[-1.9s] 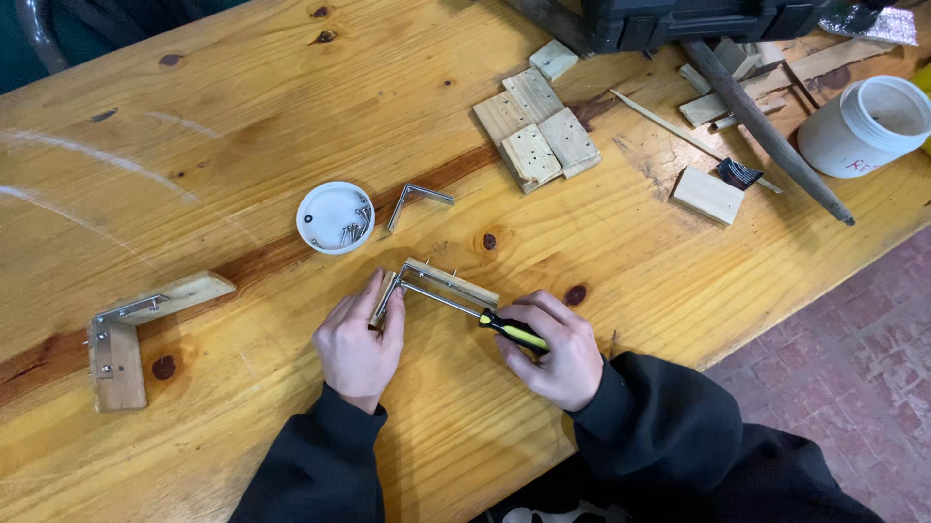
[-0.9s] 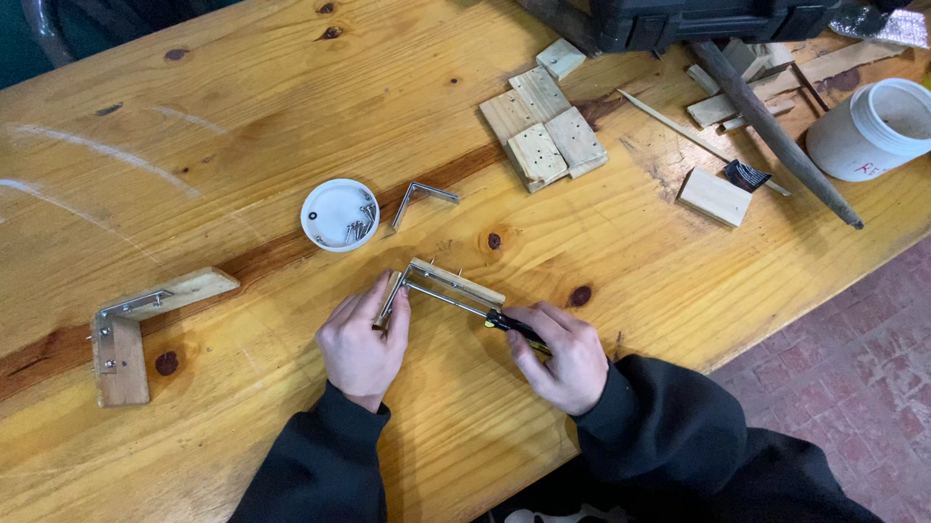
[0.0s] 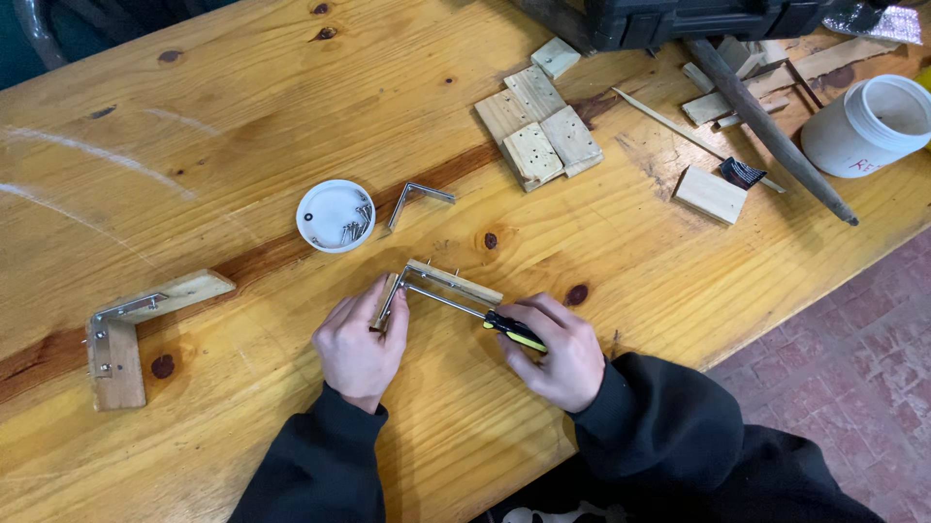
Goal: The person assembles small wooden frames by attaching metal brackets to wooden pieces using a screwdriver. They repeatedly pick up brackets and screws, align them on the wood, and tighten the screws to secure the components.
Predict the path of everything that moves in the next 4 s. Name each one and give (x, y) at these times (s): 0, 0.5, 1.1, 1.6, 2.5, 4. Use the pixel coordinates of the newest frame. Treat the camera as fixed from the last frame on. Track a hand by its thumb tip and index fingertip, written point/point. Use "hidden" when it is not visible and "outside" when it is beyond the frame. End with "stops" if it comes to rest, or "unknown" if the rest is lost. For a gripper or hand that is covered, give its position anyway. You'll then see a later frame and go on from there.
right hand: (500, 333)/(495, 313) (499, 332)/(496, 314) (501, 332)/(496, 312) (501, 322)/(495, 303) (510, 314)/(504, 314) (507, 321)/(502, 319)

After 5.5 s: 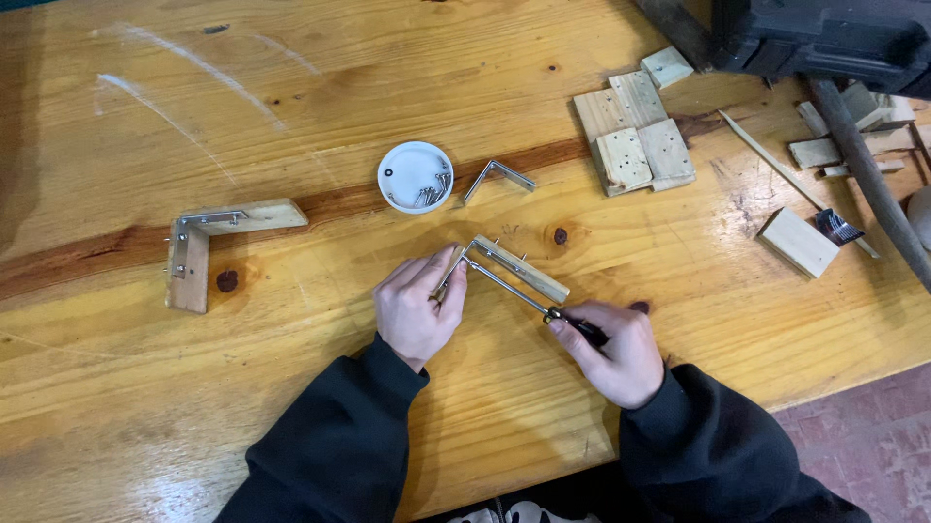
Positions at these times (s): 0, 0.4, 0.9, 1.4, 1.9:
black and yellow screwdriver: (541, 308) (547, 306) (553, 314) (638, 276) (620, 270)
right hand: (555, 324)/(555, 314) (556, 325)/(563, 306) (569, 326)/(569, 317) (636, 301)/(644, 290) (624, 299)/(639, 283)

